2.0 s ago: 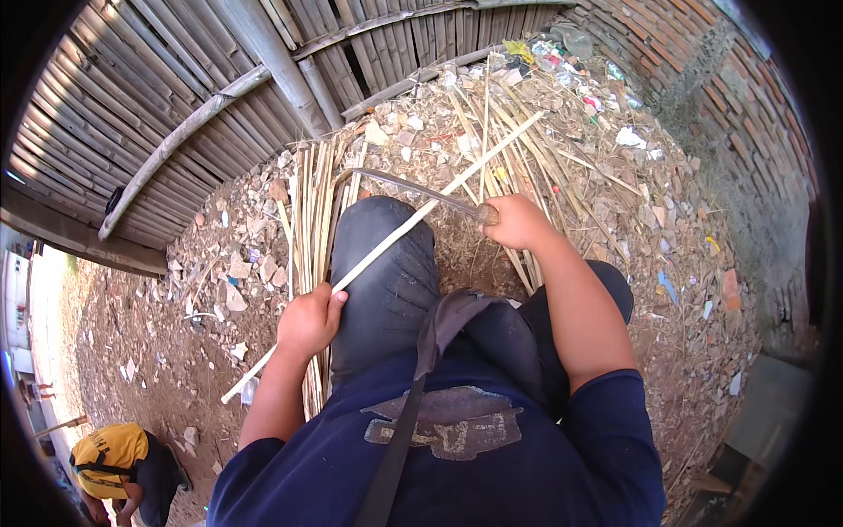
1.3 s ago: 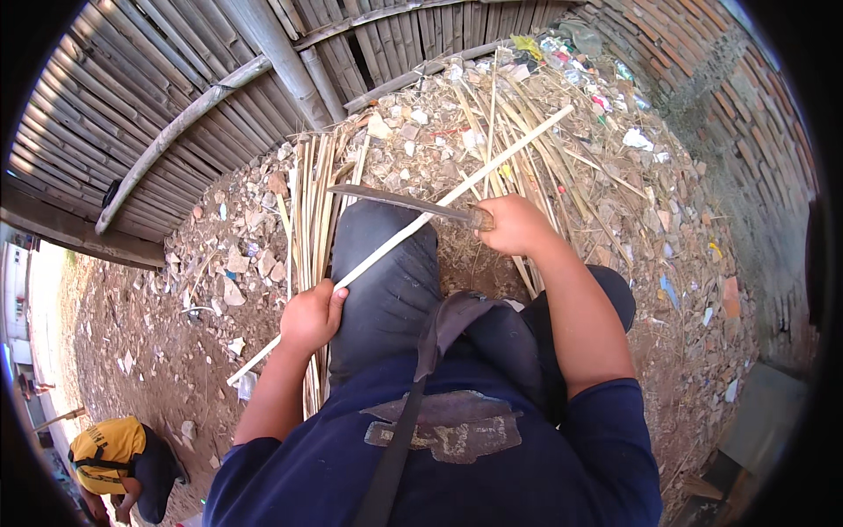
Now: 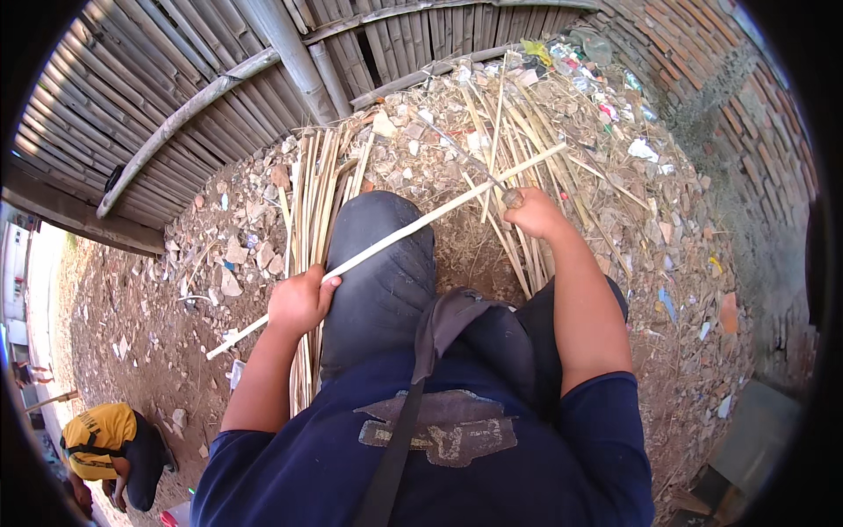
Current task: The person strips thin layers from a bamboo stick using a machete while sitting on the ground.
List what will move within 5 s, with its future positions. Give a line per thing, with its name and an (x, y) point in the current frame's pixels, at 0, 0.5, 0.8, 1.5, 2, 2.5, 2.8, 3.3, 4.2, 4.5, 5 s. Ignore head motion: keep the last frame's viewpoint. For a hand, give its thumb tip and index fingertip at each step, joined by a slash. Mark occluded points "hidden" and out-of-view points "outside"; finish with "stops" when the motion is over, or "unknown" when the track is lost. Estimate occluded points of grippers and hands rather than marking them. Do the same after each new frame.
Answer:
machete: (472, 161) (458, 164) (516, 155) (485, 151) (537, 120) (549, 118) (417, 181) (422, 187) (439, 166) (455, 156) (412, 185)
left hand: (336, 279)/(317, 286) (334, 283)/(315, 290) (332, 282)/(312, 288) (326, 288)/(307, 295) (311, 312)/(296, 317) (336, 287)/(321, 280) (330, 284)/(317, 295) stops
right hand: (504, 221)/(506, 214) (503, 220)/(506, 208) (525, 206)/(532, 194) (509, 213)/(518, 200) (513, 175)/(517, 174) (513, 169)/(514, 169) (479, 222)/(482, 206) (480, 232)/(478, 218) (489, 218)/(491, 209) (501, 213)/(497, 200) (481, 230)/(475, 218)

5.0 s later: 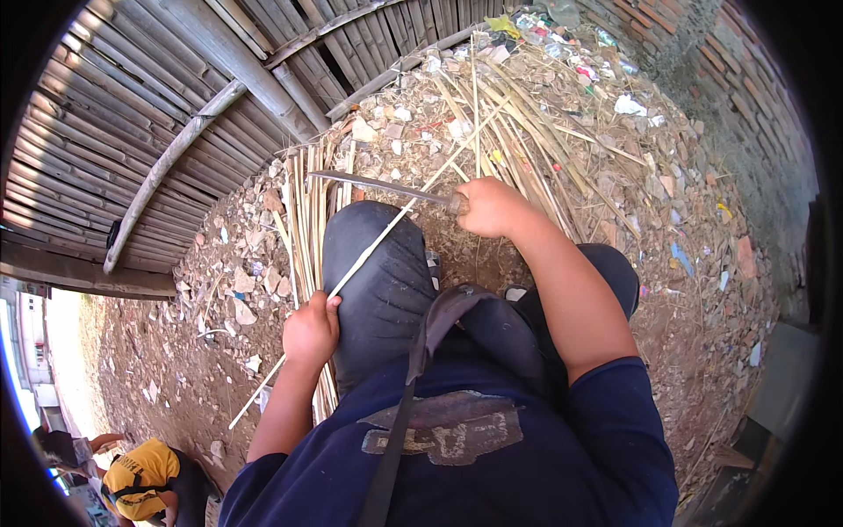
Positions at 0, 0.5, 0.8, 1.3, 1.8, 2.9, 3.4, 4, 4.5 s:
long bamboo strip: (361, 260) (369, 261) (373, 258) (355, 269) (391, 253) (379, 260) stops
machete: (393, 188) (396, 196) (398, 207) (399, 213) (433, 199) (411, 184) (431, 164) (407, 191) (507, 133)
left hand: (335, 298)/(322, 309) (342, 299)/(330, 310) (342, 301)/(329, 311) (331, 315)/(314, 329) (362, 292)/(343, 305) (348, 299)/(331, 310) stops
right hand: (470, 220)/(464, 208) (456, 228)/(465, 203) (469, 220)/(477, 198) (471, 231)/(468, 202) (502, 226)/(505, 205) (490, 215)/(488, 196) (492, 205)/(490, 189) (489, 207)/(491, 197) (517, 173)/(519, 170)

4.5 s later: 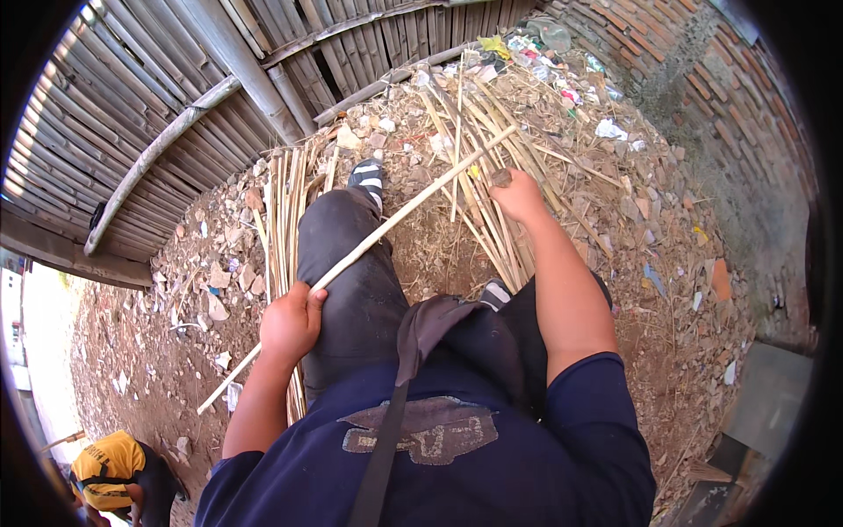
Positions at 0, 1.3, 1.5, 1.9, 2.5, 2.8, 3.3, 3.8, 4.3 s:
machete: (482, 148) (444, 138) (439, 132) (436, 137) (410, 162) (412, 166) (416, 170) stops
right hand: (489, 186)/(492, 184) (491, 184)/(498, 169) (486, 184)/(493, 169) (482, 187)/(489, 173) (463, 203)/(465, 183) (468, 208)/(469, 188) (467, 207)/(470, 189) (467, 207)/(475, 190) (472, 208)/(480, 195)

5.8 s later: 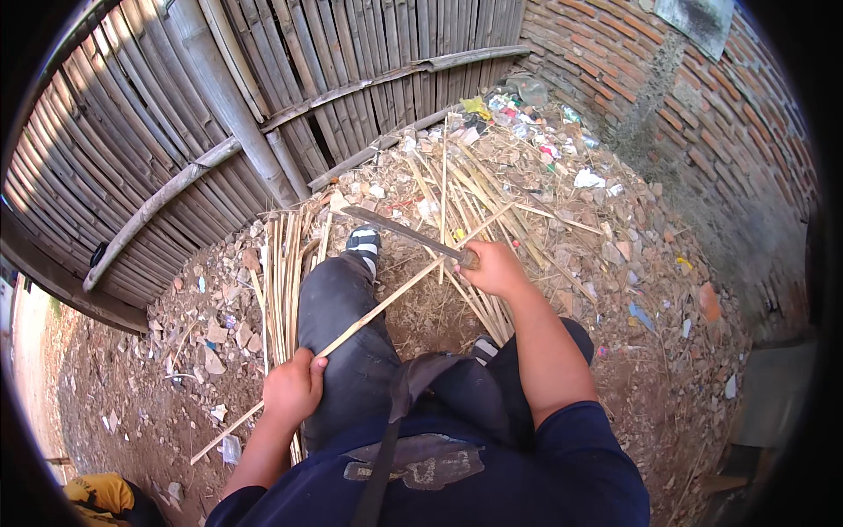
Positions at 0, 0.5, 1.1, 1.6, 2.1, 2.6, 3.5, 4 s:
machete: (415, 236) (412, 232) (419, 218) (413, 226) (414, 226) (401, 238) (384, 261) (402, 230)
right hand: (458, 272)/(465, 258) (457, 271)/(465, 257) (455, 262)/(463, 252) (460, 265)/(466, 252) (457, 266)/(465, 251) (450, 276)/(457, 265) (447, 282)/(453, 271) (443, 279)/(449, 270)

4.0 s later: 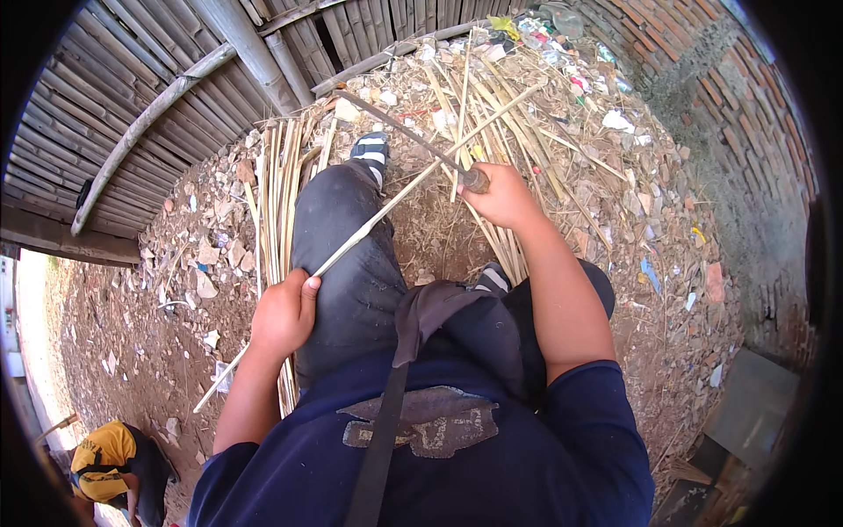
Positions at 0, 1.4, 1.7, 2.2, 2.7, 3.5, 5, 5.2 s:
machete: (415, 137) (394, 174) (408, 154) (410, 167) (457, 153) (412, 152) (398, 160) (405, 155)
left hand: (316, 280)/(302, 291) (316, 282)/(302, 295) (319, 283)/(302, 295) (325, 283)/(305, 294) (337, 276)/(318, 287) (321, 284)/(301, 294) (313, 282)/(295, 295) (315, 278)/(299, 291)
right hand: (459, 197)/(467, 187) (468, 201)/(473, 187) (467, 200)/(476, 189) (472, 205)/(480, 196) (495, 199)/(507, 192) (469, 200)/(476, 192) (464, 197)/(468, 182) (455, 202)/(459, 192)

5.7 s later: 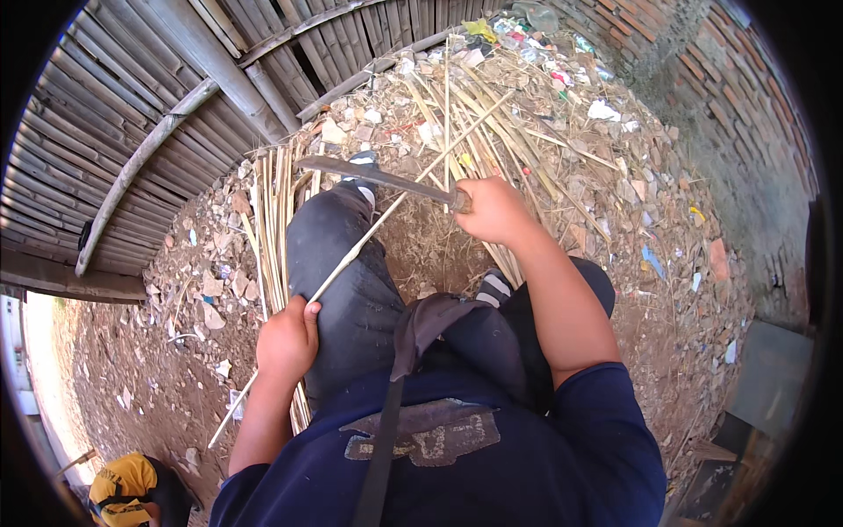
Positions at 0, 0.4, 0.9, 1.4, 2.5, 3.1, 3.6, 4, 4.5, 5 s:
machete: (387, 179) (371, 197) (411, 157) (404, 162) (490, 142) (410, 182) (427, 163) (404, 187) (434, 145) (450, 138)
right hand: (459, 216)/(459, 200) (454, 216)/(453, 200) (468, 208)/(470, 199) (467, 208)/(467, 196) (510, 191)/(509, 180) (485, 211)/(492, 196) (488, 211)/(497, 198) (474, 222)/(479, 202) (474, 208)/(481, 197) (489, 193)/(495, 176)

